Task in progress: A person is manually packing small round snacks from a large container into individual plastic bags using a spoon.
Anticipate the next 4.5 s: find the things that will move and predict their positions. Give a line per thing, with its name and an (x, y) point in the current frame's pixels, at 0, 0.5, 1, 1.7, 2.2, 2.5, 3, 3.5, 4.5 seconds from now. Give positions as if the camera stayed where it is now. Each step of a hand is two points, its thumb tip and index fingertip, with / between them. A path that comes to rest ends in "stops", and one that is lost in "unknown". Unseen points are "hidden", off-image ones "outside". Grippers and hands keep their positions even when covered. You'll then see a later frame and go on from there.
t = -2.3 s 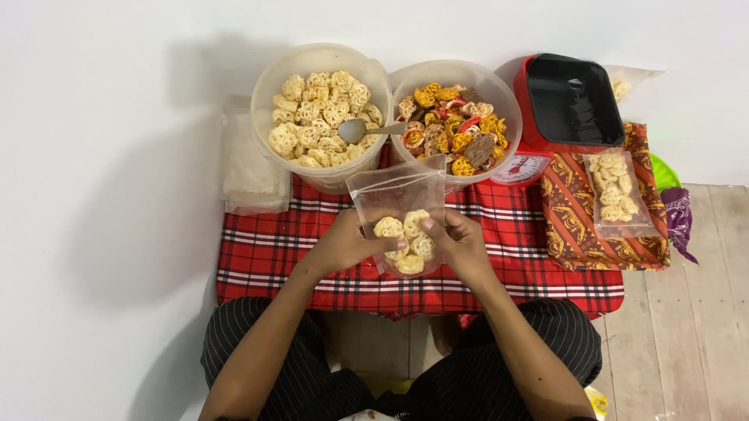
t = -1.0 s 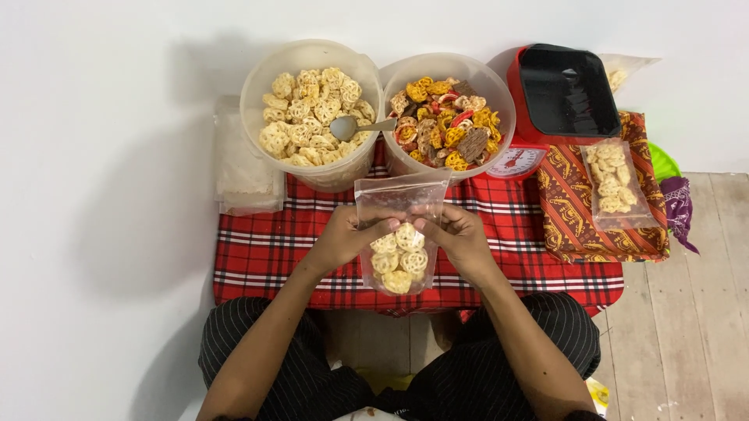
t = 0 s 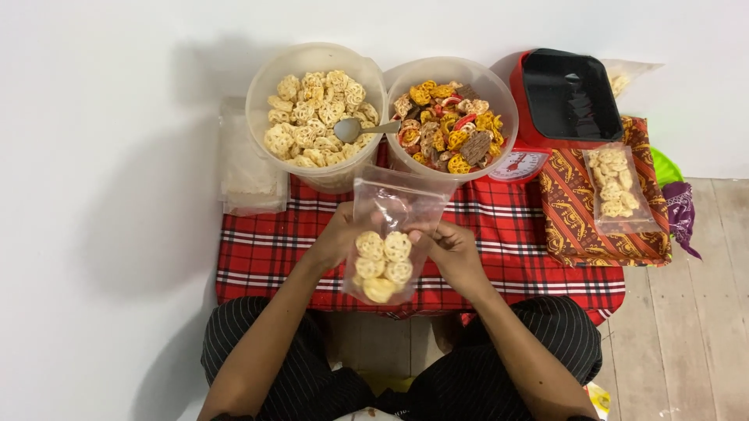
clear zip bag of round snacks: (392, 239) (377, 259) (369, 255) (338, 254) (333, 259) (343, 257) (351, 258) (355, 257) (355, 250)
metal spoon: (367, 130) (367, 130) (367, 130) (367, 130) (367, 130) (365, 124) (324, 90) (342, 95) (424, 140)
left hand: (388, 222)/(390, 217) (350, 204)/(400, 217) (320, 185)/(398, 194) (294, 181)/(369, 189) (319, 195)/(385, 210) (318, 194)/(392, 203) (340, 191)/(400, 207) (346, 186)/(403, 208) (320, 180)/(395, 194)
right hand: (411, 236)/(406, 228) (398, 255)/(393, 244) (390, 242)/(383, 234) (351, 214)/(338, 188) (360, 202)/(360, 219) (394, 124)/(406, 107) (340, 72)/(337, 73) (367, 73)/(366, 74) (466, 102)/(454, 108)

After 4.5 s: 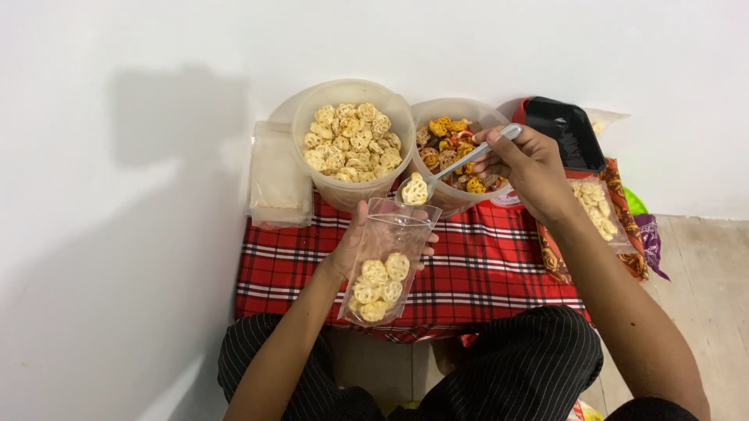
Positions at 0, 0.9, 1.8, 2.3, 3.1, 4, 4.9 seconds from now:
clear zip bag of round snacks: (387, 262) (391, 262) (386, 262) (390, 265) (392, 267) (386, 249) (378, 240)
metal spoon: (460, 163) (419, 211) (421, 206) (432, 123) (387, 128) (373, 133) (428, 130)
pale round lattice snack: hidden hidden hidden hidden (337, 160) (332, 162) (382, 154)
left hand: (358, 198)/(422, 212) (362, 206)/(427, 216) (356, 205)/(425, 213) (365, 206)/(431, 214) (379, 211)/(432, 224) (374, 191)/(421, 202) (351, 178)/(406, 188)
right hand: (494, 133)/(482, 138) (438, 191)/(427, 193) (447, 177)/(435, 179) (469, 93)/(461, 97) (409, 109)/(403, 110) (388, 108)/(385, 114) (459, 106)/(450, 110)

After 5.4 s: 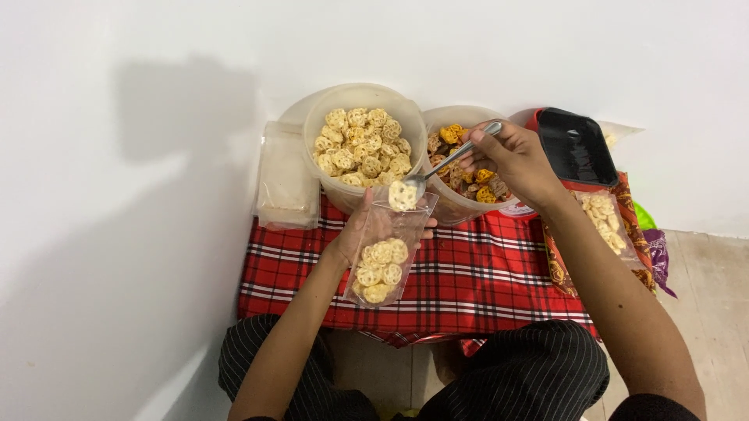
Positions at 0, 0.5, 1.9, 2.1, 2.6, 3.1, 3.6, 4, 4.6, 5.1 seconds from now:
clear zip bag of round snacks: (389, 248) (389, 246) (418, 221) (417, 221) (418, 230) (417, 231) (421, 229) (422, 230) (414, 245) (417, 246)
metal spoon: (448, 161) (427, 176) (406, 160) stops
pale round lattice snack: (403, 195) (396, 228) (420, 206) (418, 206) (423, 212) (420, 215) (426, 210) (425, 206) (411, 230) (417, 230)
left hand: (364, 185)/(422, 201) (367, 192)/(422, 199) (406, 226)/(411, 221) (415, 234)/(413, 221) (416, 235)/(417, 229) (413, 230)/(412, 233) (416, 241)/(414, 228) (417, 244)/(414, 235) (419, 236)/(414, 231) (421, 244)/(415, 238)
right hand: (477, 132)/(469, 136) (447, 159)/(439, 163) (427, 253)/(427, 221) (425, 251)/(427, 219) (421, 250)/(423, 230) (422, 255)/(425, 226) (434, 240)/(430, 220) (429, 243)/(431, 221) (422, 250)/(420, 232) (428, 241)/(424, 231)

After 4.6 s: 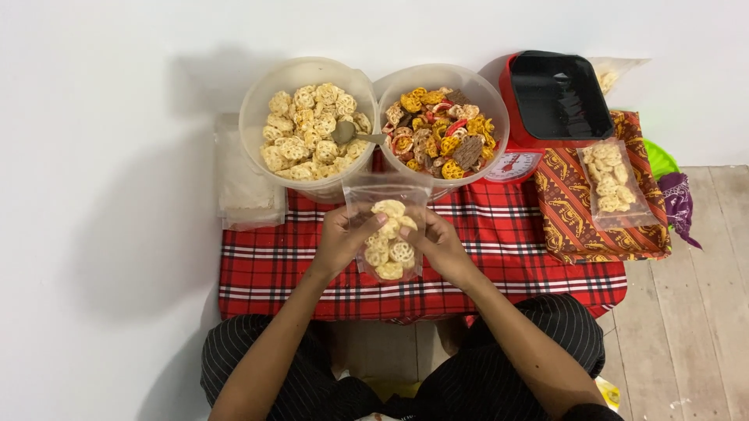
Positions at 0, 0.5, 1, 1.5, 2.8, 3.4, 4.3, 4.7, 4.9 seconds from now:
clear zip bag of round snacks: (389, 228) (391, 228) (392, 231) (396, 232) (398, 230) (392, 238) (372, 250) (359, 253) (355, 252)
pale round lattice snack: (389, 209) (395, 208) (400, 214) (407, 205) (406, 221) (407, 224) (384, 227) (370, 229) (369, 228)
left hand: (389, 219)/(386, 214) (394, 227)/(389, 220) (390, 224)/(387, 224) (393, 226)/(390, 213) (393, 224)/(394, 216) (394, 228)/(394, 220) (322, 194)/(383, 208) (324, 190)/(392, 194) (331, 197)/(393, 202)
right hand: (400, 232)/(398, 211) (403, 222)/(400, 210) (399, 227)/(399, 210) (402, 228)/(400, 217) (417, 211)/(408, 211) (414, 213)/(399, 206) (399, 231)/(406, 200) (381, 217)/(373, 184) (372, 215)/(370, 200)

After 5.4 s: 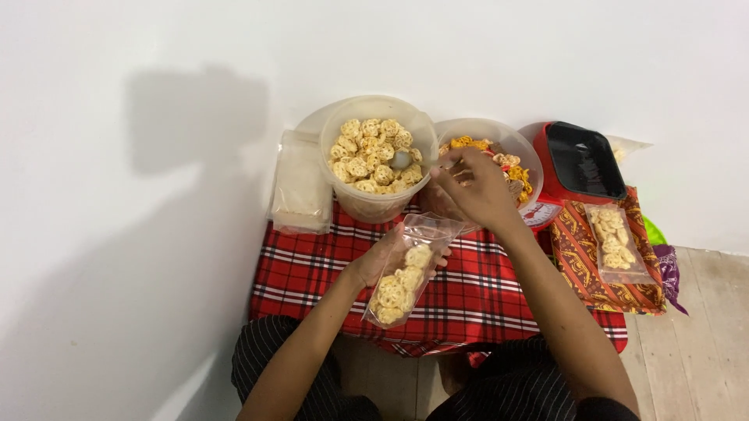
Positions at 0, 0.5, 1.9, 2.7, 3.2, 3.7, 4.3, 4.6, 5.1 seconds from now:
metal spoon: (426, 164) (419, 137) (471, 159) (474, 184) (454, 214) (446, 210) (439, 216) (449, 211) (417, 148)
pale round lattice snack: hidden hidden (421, 193) (436, 206) (414, 259) (420, 262) (421, 262) hidden hidden
left hand: (397, 220)/(438, 236) (404, 221)/(444, 239) (377, 212)/(444, 231) (383, 212)/(444, 230) (383, 211)/(442, 229) (384, 216)/(444, 233) (382, 215)/(436, 222) (393, 238)/(445, 222) (407, 239)/(452, 244)
right hand: (434, 175)/(443, 163) (429, 124)/(425, 120) (497, 133)/(484, 136) (499, 159)/(488, 161) (475, 203)/(456, 201) (464, 200)/(450, 203) (459, 200)/(445, 206) (470, 189)/(464, 205) (422, 141)/(417, 138)

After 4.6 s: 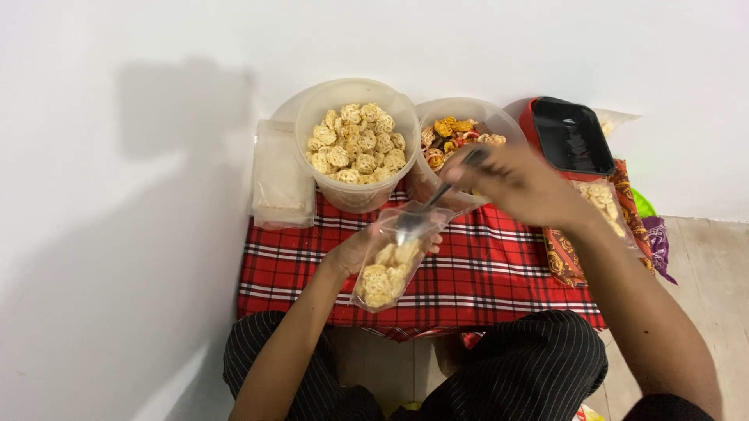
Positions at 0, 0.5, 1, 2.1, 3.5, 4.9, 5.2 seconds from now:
clear zip bag of round snacks: (397, 257) (400, 269) (400, 268) (398, 260) (395, 246) (431, 248) (431, 252)
metal spoon: (435, 198) (398, 133) (387, 134) (467, 163) (458, 102) (398, 148) (398, 148)
pale round lattice snack: hidden hidden hidden (414, 207) (404, 231) hidden hidden
left hand: (378, 230)/(433, 208) (394, 229)/(441, 230) (390, 228)/(437, 238) (370, 205)/(433, 218) (351, 189)/(437, 193) (432, 242)/(434, 233) (427, 235)/(432, 233)
right hand: (456, 174)/(451, 191) (404, 124)/(400, 121) (400, 113)/(394, 116) (497, 137)/(480, 139) (494, 80)/(477, 82) (437, 234)/(431, 226) (440, 231)/(437, 226)

